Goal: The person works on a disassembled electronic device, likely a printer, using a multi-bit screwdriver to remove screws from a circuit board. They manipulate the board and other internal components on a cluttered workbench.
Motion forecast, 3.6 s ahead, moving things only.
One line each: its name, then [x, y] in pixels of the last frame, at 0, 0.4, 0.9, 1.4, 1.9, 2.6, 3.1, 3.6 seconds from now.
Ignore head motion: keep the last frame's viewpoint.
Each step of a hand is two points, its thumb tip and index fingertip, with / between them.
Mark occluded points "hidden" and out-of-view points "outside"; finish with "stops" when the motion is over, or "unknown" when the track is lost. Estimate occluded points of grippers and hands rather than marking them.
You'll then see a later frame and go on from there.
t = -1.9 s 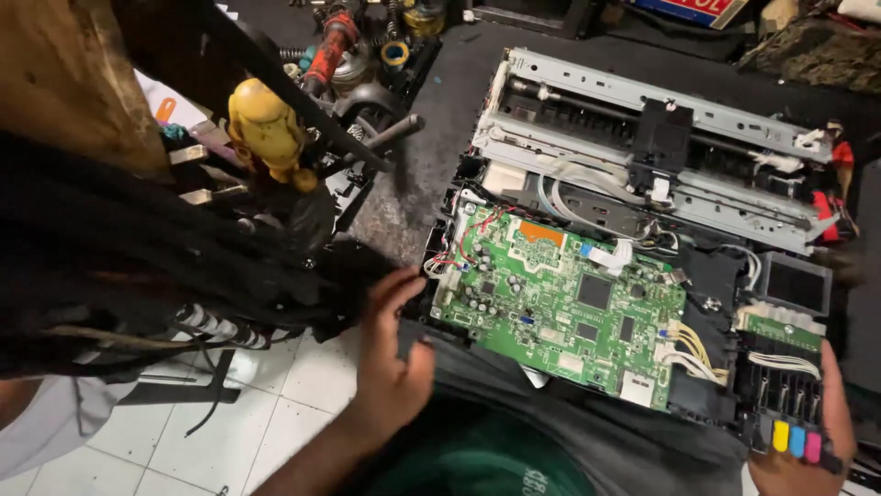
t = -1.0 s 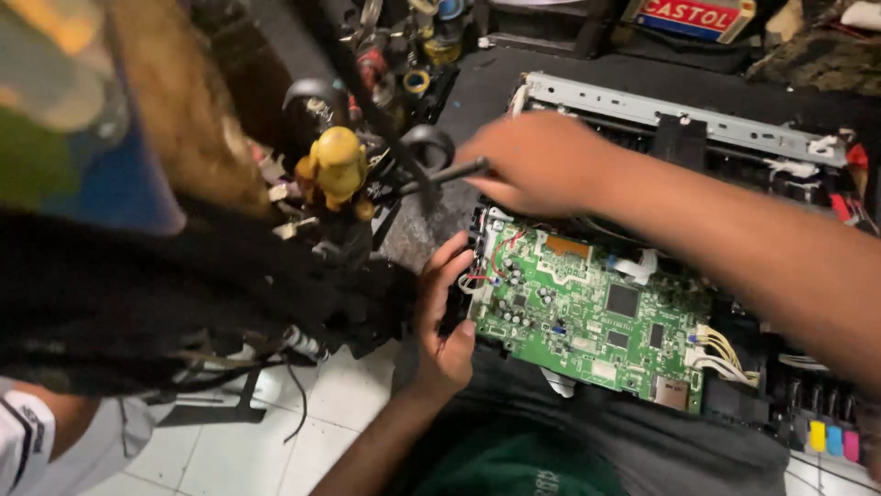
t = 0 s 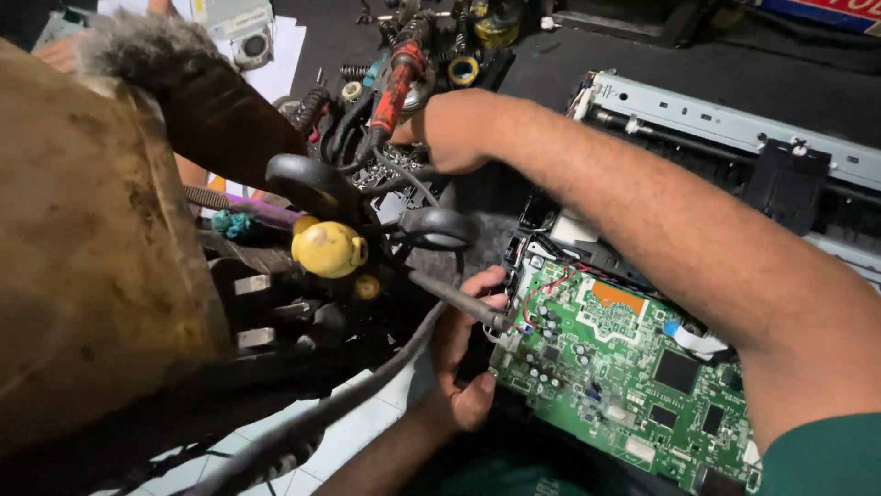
small silver screw: hidden hidden hidden hidden hidden [746, 279] outside outside
right hand: [456, 146]/[387, 140] [452, 142]/[397, 148] [431, 136]/[409, 140] [414, 139]/[424, 148] [408, 136]/[430, 145] [769, 262]/[737, 267] outside outside

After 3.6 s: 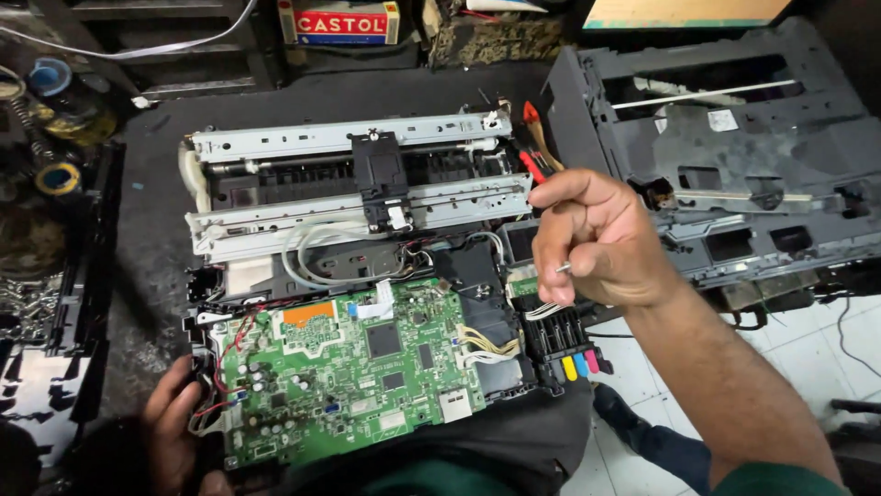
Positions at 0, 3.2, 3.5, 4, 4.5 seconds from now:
silver metal shield plate: [730, 160] [669, 241] [416, 388] [276, 432] [386, 360]
left hand: [210, 474]/[196, 384] outside/[131, 415] outside/[285, 393] [218, 446]/[273, 452] [276, 424]/[281, 361]
right hand: [582, 270]/[535, 202] [631, 300]/[640, 243] [430, 428]/[499, 341] [462, 454]/[457, 326] [500, 417]/[484, 343]

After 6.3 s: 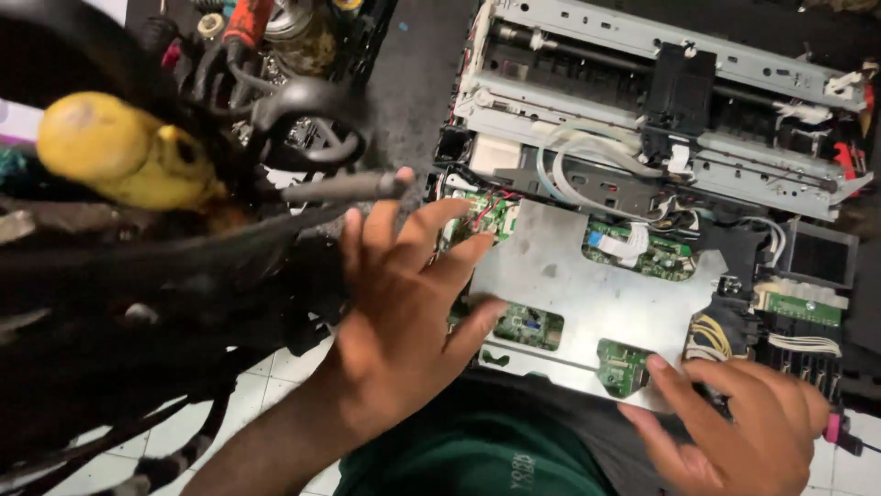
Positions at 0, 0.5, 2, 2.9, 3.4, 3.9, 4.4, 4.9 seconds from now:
silver metal shield plate: [592, 296] [600, 300] [605, 303] [622, 305] [597, 302] [607, 305] [612, 304] [614, 303]
left hand: [501, 311]/[489, 248] [581, 321]/[580, 209] [630, 258]/[546, 203] [628, 278]/[602, 194] [575, 253]/[546, 188] [612, 261]/[561, 202] [589, 242]/[608, 188] [628, 318]/[612, 226]
right hand: [623, 407]/[649, 348] [617, 407]/[656, 356] [686, 425]/[735, 397] [692, 429]/[715, 401] [661, 418]/[684, 392] [666, 416]/[685, 393] [665, 414]/[682, 388] [771, 464]/[814, 299]

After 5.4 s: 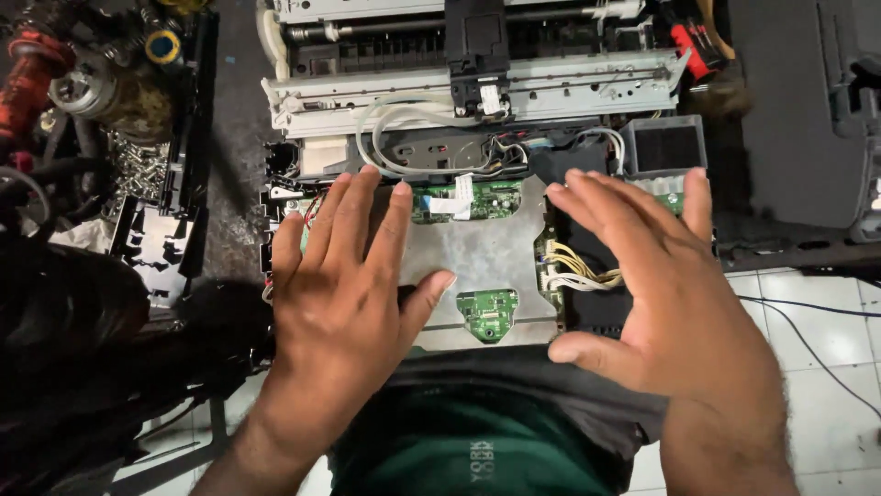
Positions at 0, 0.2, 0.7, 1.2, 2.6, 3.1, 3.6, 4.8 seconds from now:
silver metal shield plate: [454, 259] [457, 259] [455, 262] [443, 265] [443, 265] [443, 264] [435, 266] [433, 265]
left hand: [452, 271]/[404, 191] [459, 283]/[401, 194] [480, 355]/[412, 213] [435, 378]/[397, 286] [336, 381]/[312, 354] [298, 356]/[290, 368] [286, 359]/[290, 366] [281, 361]/[298, 366]
right hand: [543, 356]/[578, 179] [547, 362]/[584, 170] [544, 370]/[576, 175] [604, 404]/[645, 300] [455, 382]/[424, 328] [427, 337]/[405, 350] [408, 319]/[387, 352] [392, 315]/[340, 204]

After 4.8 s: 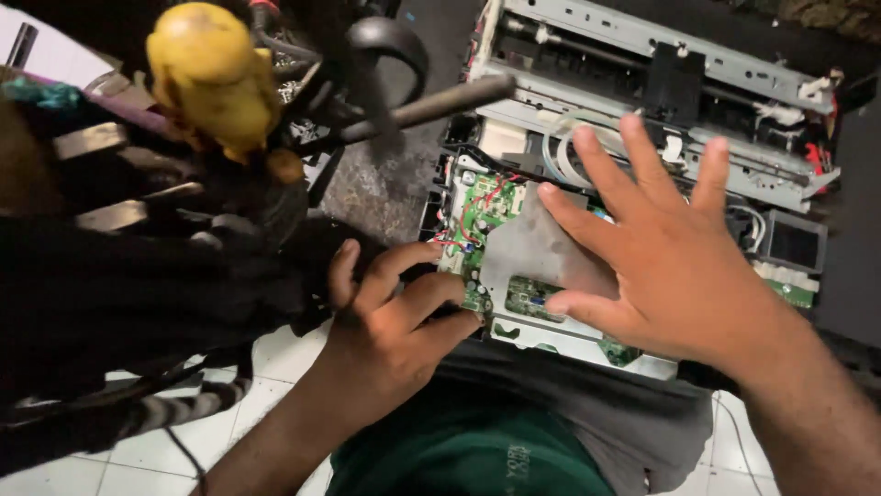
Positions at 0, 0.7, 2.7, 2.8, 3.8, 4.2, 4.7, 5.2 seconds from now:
red and black multi-bit screwdriver: [818, 169] [818, 169] [818, 169] [818, 169] [818, 169] [818, 169] [817, 163] outside
left hand: [450, 318]/[470, 328] [451, 317]/[467, 334] [452, 331]/[394, 272] [444, 327]/[356, 263] [453, 295]/[416, 252] [466, 293]/[426, 264] [463, 321]/[400, 257] [411, 340]/[381, 281]
right hand: [550, 307]/[545, 190] [590, 359]/[591, 204] unknown

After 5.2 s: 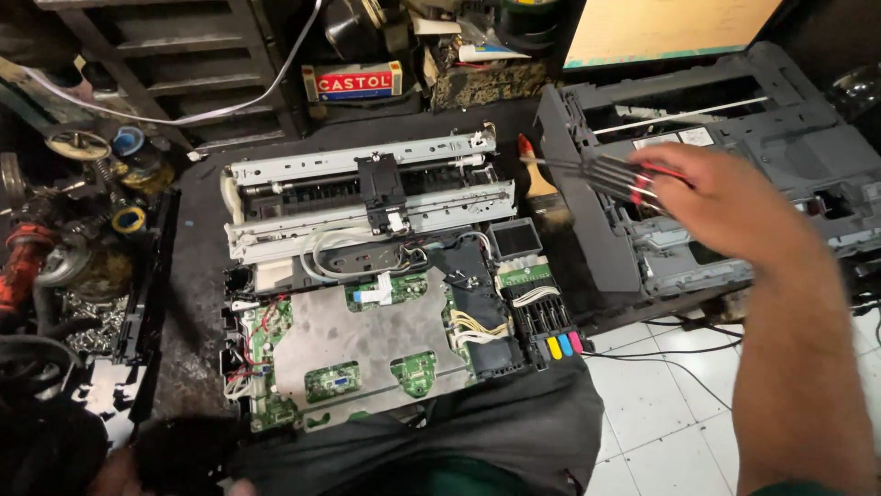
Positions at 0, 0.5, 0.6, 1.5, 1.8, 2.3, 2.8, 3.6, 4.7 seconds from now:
red and black multi-bit screwdriver: [630, 180] [645, 323] [625, 301] [691, 220] [692, 229] [702, 258] [690, 263] [707, 275] [629, 243]
left hand: [244, 474]/[204, 436] [596, 416]/[566, 299] [579, 389]/[567, 303] [462, 264]/[455, 260] [435, 253]/[457, 256] [430, 249]/[455, 267] [435, 259]/[452, 280] [436, 267]/[457, 286] [455, 298]/[474, 264]
right hand: [664, 184]/[625, 169] [672, 317]/[625, 245] [675, 313]/[636, 178] [715, 231]/[652, 212] [680, 237]/[637, 223] [687, 266]/[651, 248] [676, 270]/[643, 253] [690, 280]/[660, 263] [547, 273]/[554, 248]

